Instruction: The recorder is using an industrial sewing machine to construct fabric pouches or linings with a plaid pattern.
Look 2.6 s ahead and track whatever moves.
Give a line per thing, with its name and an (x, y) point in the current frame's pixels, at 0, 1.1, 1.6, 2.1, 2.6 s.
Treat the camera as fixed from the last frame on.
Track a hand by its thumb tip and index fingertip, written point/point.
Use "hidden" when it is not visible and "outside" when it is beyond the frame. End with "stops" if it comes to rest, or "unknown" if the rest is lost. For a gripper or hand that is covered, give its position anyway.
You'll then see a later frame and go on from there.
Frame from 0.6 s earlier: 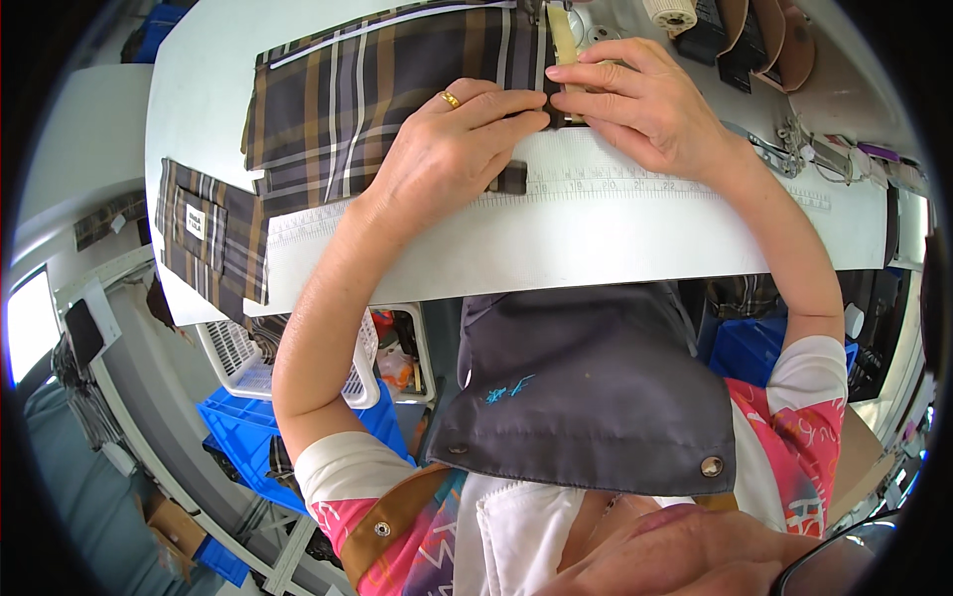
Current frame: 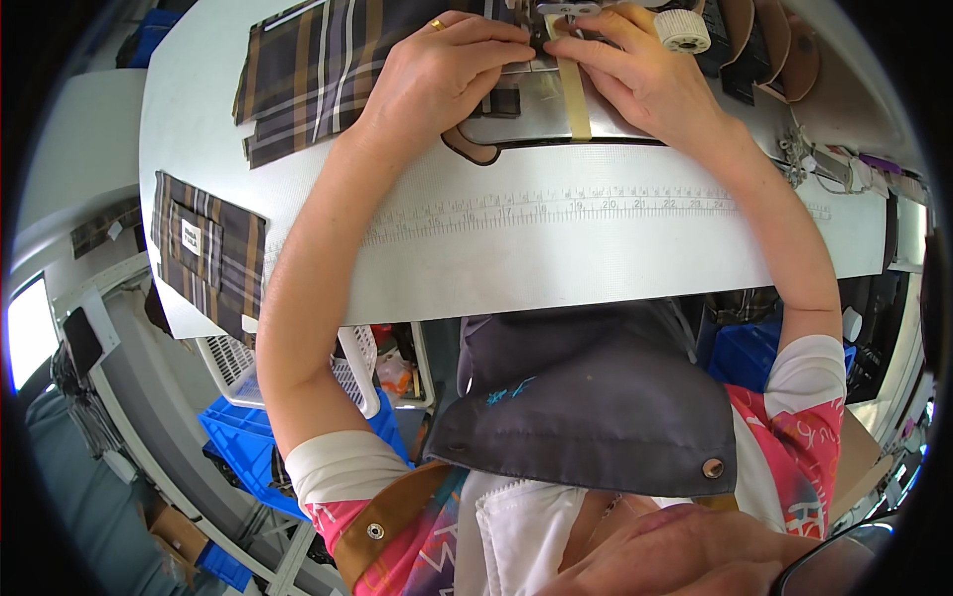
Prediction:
plaid fabric pouch with white zipper: (365, 67) (423, 240) (429, 236) (452, 247) (513, 240)
left hand: (499, 62)/(529, 44) (428, 282)/(405, 231) (364, 229)/(339, 193) (396, 245)/(384, 241) (381, 223)/(352, 176)
right hand: (590, 65)/(557, 42) (634, 100)/(610, 80) (589, 287)/(565, 282) (554, 248)/(538, 224) (521, 296)/(511, 279)

